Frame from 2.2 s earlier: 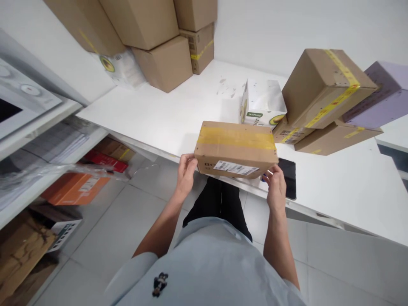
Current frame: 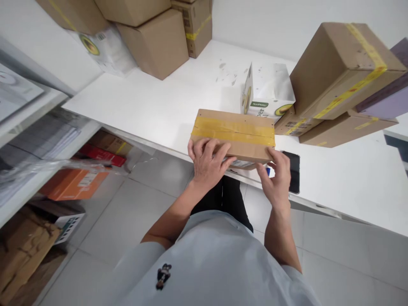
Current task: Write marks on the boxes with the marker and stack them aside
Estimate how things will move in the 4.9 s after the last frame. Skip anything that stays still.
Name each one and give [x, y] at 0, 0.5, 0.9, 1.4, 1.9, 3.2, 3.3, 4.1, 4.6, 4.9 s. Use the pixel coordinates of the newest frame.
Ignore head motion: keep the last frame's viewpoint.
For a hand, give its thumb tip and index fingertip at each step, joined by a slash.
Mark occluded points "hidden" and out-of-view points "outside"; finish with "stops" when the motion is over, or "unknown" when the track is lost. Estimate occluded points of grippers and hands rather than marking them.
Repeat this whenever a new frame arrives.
white marker with blue cap: [269, 169] [288, 163] [302, 158] [275, 146] [273, 145] [263, 162] stops
black smartphone: [292, 172] [292, 172] [292, 172] [292, 172] [292, 172] [292, 172] [289, 170] [315, 182] [245, 203] hidden
left hand: [235, 158]/[230, 148] [235, 158]/[227, 148] [236, 158]/[228, 148] [235, 159]/[226, 150] [236, 159]/[228, 149] [235, 153]/[230, 143] [234, 153]/[230, 144] [245, 180]/[249, 172] [225, 171]/[238, 163] [228, 166]/[246, 166]
right hand: [259, 165]/[269, 150] [267, 162]/[269, 155] [303, 156]/[299, 146] [266, 140]/[263, 138] [254, 140]/[255, 144] [270, 163]/[275, 152] [272, 165]/[287, 154] [302, 187]/[324, 168] [232, 194]/[259, 165] [254, 183]/[258, 170]

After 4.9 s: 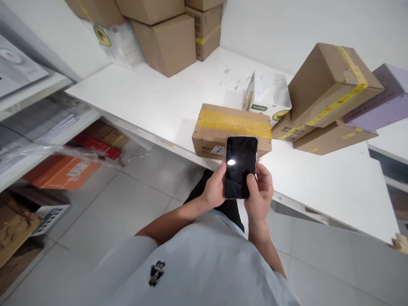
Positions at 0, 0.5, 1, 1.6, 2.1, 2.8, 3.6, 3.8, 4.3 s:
black smartphone: [241, 167] [239, 166] [239, 163] [239, 163] [239, 163] [240, 163] [285, 168] [278, 167] [276, 167]
left hand: [227, 158]/[243, 160] [224, 158]/[242, 162] [224, 153]/[240, 155] [223, 155]/[230, 158] [225, 156]/[231, 159] [225, 155]/[232, 156] [235, 167]/[241, 154] [210, 143]/[208, 130] [199, 128]/[201, 125]
right hand: [249, 175]/[254, 164] [249, 174]/[253, 167] [243, 174]/[254, 164] [242, 174]/[252, 162] [242, 174]/[254, 163] [244, 174]/[256, 162] [266, 179]/[298, 170] [266, 175]/[293, 167] [264, 168]/[293, 146]

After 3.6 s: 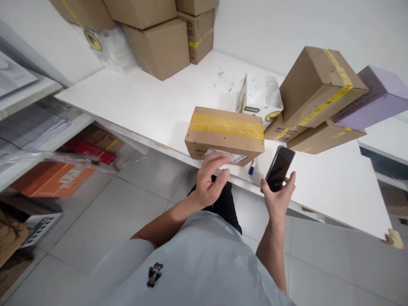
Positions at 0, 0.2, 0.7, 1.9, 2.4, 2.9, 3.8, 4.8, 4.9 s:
brown cardboard box with wide yellow tape and shipping label: [226, 135] [226, 135] [222, 136] hidden [367, 149] [355, 147] [362, 150] stops
black smartphone: [279, 169] [273, 168] [298, 177] stops
white Super Meal box with avocado print: [259, 98] [259, 98] [259, 98] [259, 98] [259, 98] [259, 98] [252, 104] [263, 151] [262, 151]
left hand: [227, 170]/[232, 157] [202, 147]/[200, 134] [190, 132]/[194, 128] [195, 130]/[196, 126] [212, 140]/[210, 137] [235, 116]/[230, 96] [263, 118]/[252, 107] [260, 188]/[245, 162] [260, 188]/[245, 162]
right hand: [261, 181]/[292, 170] [261, 177]/[287, 168] [258, 169]/[286, 146] unknown

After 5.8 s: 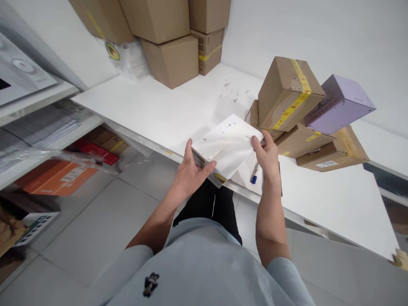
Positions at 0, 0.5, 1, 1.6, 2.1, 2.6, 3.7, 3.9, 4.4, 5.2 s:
left hand: [215, 164]/[190, 139] [204, 166]/[199, 155] [208, 158]/[209, 151] [206, 155]/[209, 151] [199, 156]/[193, 143] [205, 167]/[192, 146] [210, 164]/[209, 149] [207, 167]/[206, 161] [207, 173]/[192, 159] [216, 172]/[208, 151]
right hand: [253, 137]/[260, 131] [251, 171]/[246, 168] [242, 166]/[242, 156] [237, 162]/[240, 157] [244, 168]/[252, 156] [245, 176]/[262, 159] [239, 169]/[247, 156] [241, 171]/[246, 163] [247, 179]/[256, 178] [261, 171]/[263, 162]

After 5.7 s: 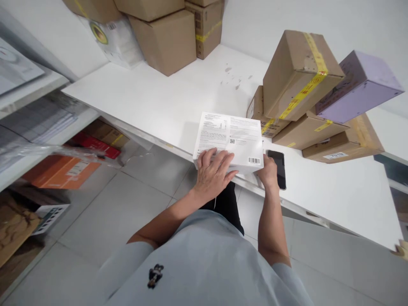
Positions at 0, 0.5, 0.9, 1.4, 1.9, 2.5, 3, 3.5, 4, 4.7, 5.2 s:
white marker with blue cap: [278, 168] [305, 165] [276, 151] [266, 151] [270, 151] [254, 169] [252, 168] [252, 168] hidden hidden hidden
black smartphone: [278, 169] [278, 169] [278, 169] [278, 169] [278, 169] [278, 169] [273, 164] [279, 173] hidden [244, 202] [237, 196]
left hand: [237, 170]/[235, 157] [238, 164]/[235, 154] [237, 166]/[234, 156] [238, 166]/[233, 156] [239, 166]/[235, 156] [238, 162]/[234, 152] [236, 161]/[233, 152] [230, 169]/[234, 163] [234, 175]/[247, 163] [218, 172]/[232, 164] [219, 174]/[230, 167]
right hand: [258, 161]/[257, 157] [304, 157]/[299, 161] [261, 146]/[262, 147] [255, 148]/[252, 150] [262, 148]/[258, 150] [258, 163]/[254, 155] [260, 168]/[281, 159] [274, 173]/[296, 168] [233, 186]/[268, 162] [252, 175]/[254, 166] [251, 174]/[254, 167]

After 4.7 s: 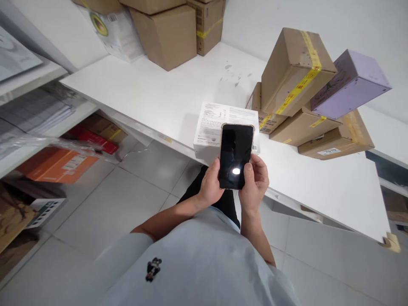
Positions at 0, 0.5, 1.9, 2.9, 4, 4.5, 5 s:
black smartphone: [235, 156] [232, 154] [231, 151] [231, 150] [232, 152] [234, 149] [278, 162]
right hand: [248, 164]/[250, 157] [247, 164]/[250, 158] [244, 165]/[251, 157] [243, 163]/[250, 156] [241, 164]/[249, 156] [227, 178]/[251, 154] [260, 175]/[295, 165]

